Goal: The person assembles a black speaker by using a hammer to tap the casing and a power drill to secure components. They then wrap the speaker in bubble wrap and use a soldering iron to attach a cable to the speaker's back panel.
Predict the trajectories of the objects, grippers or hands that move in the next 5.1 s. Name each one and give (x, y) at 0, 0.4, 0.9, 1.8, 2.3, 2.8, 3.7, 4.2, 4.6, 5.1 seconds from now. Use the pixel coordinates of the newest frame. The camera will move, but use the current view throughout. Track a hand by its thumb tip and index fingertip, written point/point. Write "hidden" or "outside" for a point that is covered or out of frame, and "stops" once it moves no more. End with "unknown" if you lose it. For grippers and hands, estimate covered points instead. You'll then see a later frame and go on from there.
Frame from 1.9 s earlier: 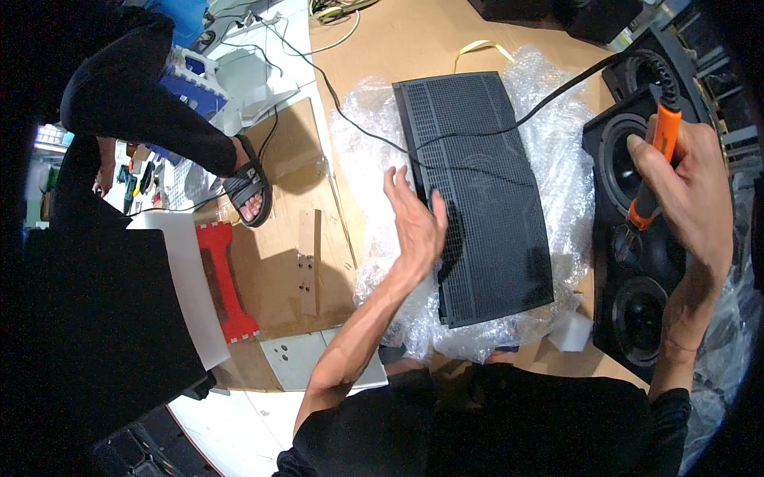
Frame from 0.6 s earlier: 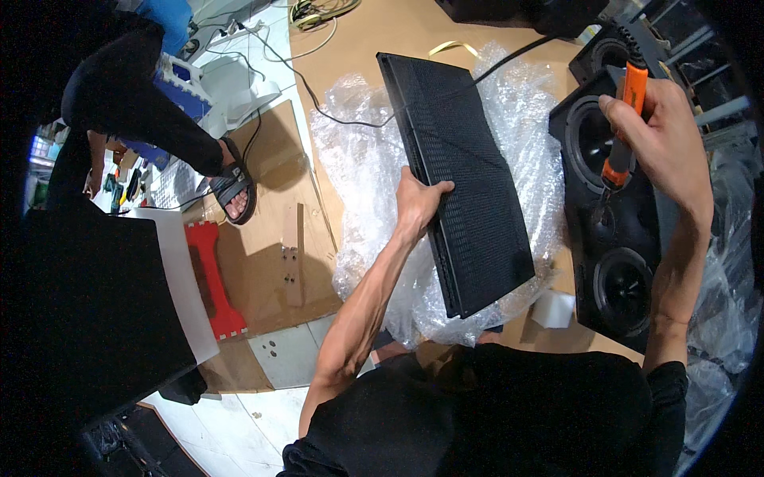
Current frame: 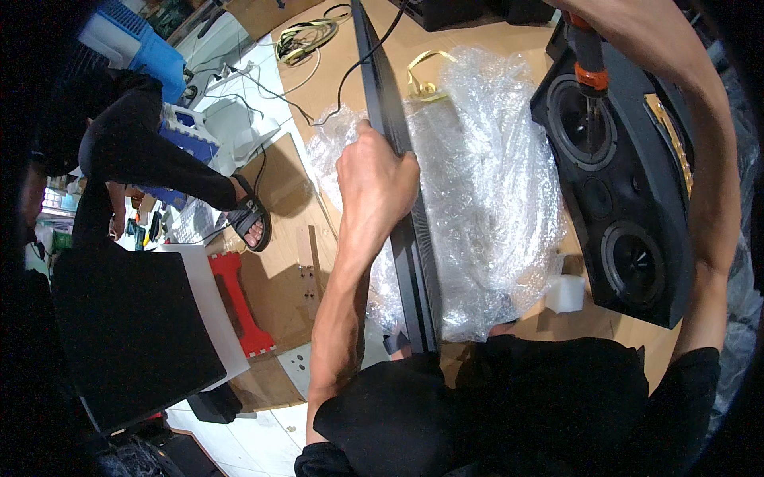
orange soldering iron: (589, 57) (572, 50) (593, 82) (480, 54) (506, 40) (425, 41) (408, 61) (427, 46) (499, 47) (504, 58)
black mesh speaker grille: (403, 197) (457, 183) (459, 191) (466, 183) stops
black power cord: (338, 105) (338, 105) (338, 105) (385, 102) (357, 26) (321, 31) (316, 43) (322, 37) (365, 31) (375, 37)
left hand: (414, 154)/(387, 141) (491, 164)/(466, 124) (510, 180)/(498, 149) (433, 105)/(419, 90) (349, 33)/(352, 43) (321, 31)/(326, 39) (316, 44)/(320, 50) (320, 41)/(325, 47) (363, 37)/(365, 44) (370, 43)/(371, 51)
right hand: outside/(622, 27) outside/(576, 11) (571, 23)/(592, 49) (462, 56)/(489, 53) (500, 37)/(516, 45) (423, 41)/(427, 41) (404, 64)/(411, 62) (421, 42)/(433, 47) (492, 46)/(495, 43) (503, 58)/(506, 56)

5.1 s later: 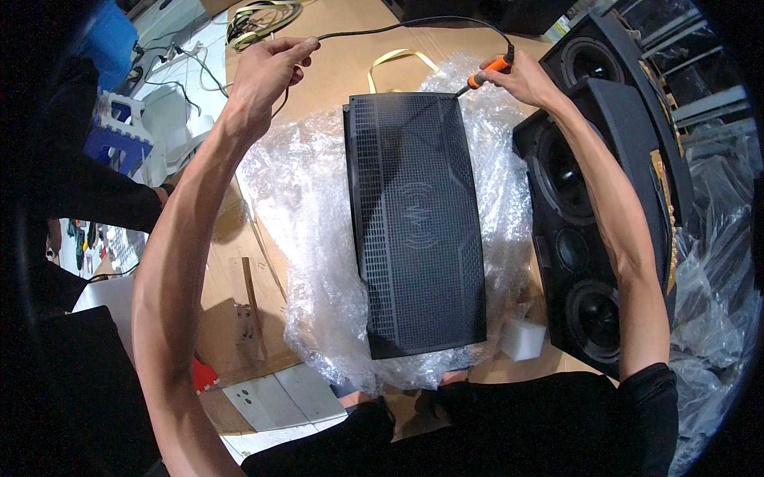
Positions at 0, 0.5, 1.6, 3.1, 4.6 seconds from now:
black power cord: (321, 37) (326, 38) (329, 42) (328, 46) (337, 47)
left hand: (317, 41)/(318, 52) (322, 43)/(320, 55) (324, 44)/(321, 61) (324, 49)/(322, 62) (329, 51)/(329, 62)

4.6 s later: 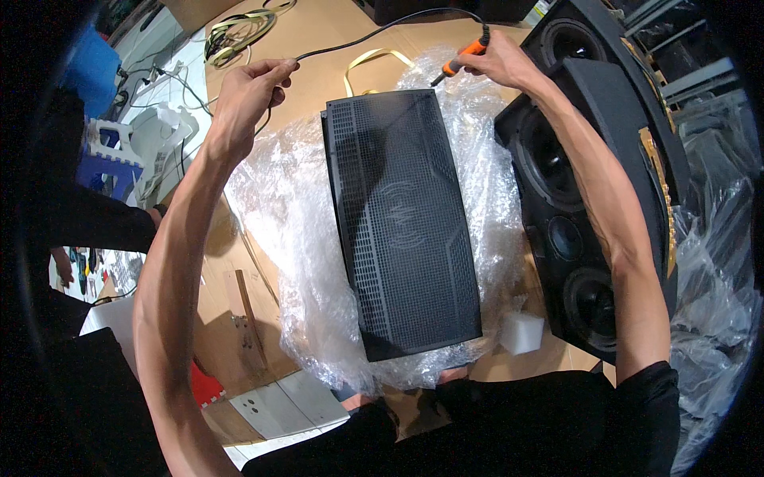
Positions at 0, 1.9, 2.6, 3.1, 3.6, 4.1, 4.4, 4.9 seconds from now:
orange soldering iron: (462, 58) (539, 347) (536, 347) (527, 361) stops
right hand: (459, 60)/(465, 62) (535, 351)/(536, 339) (533, 356)/(534, 341) (528, 373)/(523, 358) (531, 374)/(517, 355) (527, 374)/(520, 355) (518, 368)/(521, 352) (532, 369)/(521, 352)

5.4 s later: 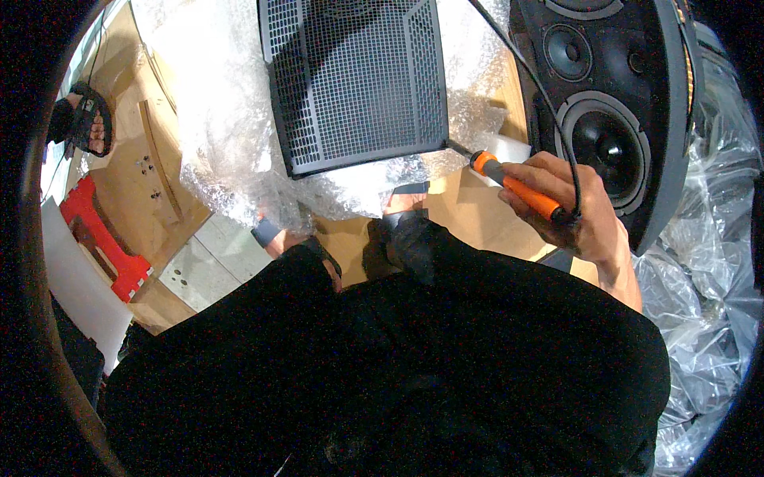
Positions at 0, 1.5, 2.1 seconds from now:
orange soldering iron: (511, 181) (502, 153) (448, 169)
right hand: (514, 199)/(503, 167) (509, 167)/(508, 142) (452, 175)/(450, 156)

